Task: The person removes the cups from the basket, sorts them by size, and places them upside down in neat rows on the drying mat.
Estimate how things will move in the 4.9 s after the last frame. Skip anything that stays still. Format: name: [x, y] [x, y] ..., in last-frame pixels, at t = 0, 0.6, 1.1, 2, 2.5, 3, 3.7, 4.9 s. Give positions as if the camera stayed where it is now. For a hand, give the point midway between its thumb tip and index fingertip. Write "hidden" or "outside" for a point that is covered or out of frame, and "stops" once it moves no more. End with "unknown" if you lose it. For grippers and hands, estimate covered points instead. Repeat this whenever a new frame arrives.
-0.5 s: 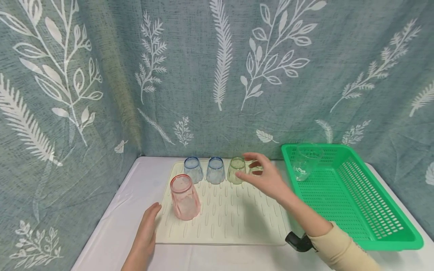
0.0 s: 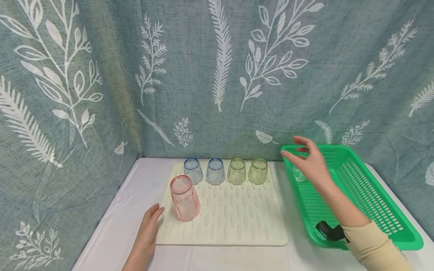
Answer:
large clear glass: [304, 163] [304, 163] [304, 163] [304, 164] [304, 164] [306, 160] [310, 150] [262, 181]
right hand: [277, 144] [302, 143] [304, 155] [294, 163] [294, 163] [299, 157] [300, 146] [252, 182]

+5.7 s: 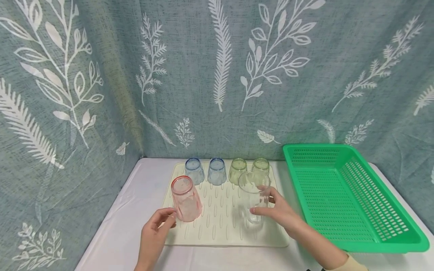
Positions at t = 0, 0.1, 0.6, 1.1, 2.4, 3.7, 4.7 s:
large clear glass: [254, 199] [253, 199] [243, 200] [238, 206] [237, 199] [241, 192] [231, 194]
left hand: [169, 207] [180, 210] [208, 197] [218, 197] [205, 192] [199, 215] [156, 201]
right hand: [245, 199] [243, 198] [237, 202] [233, 206] [244, 192] [248, 185] [224, 182]

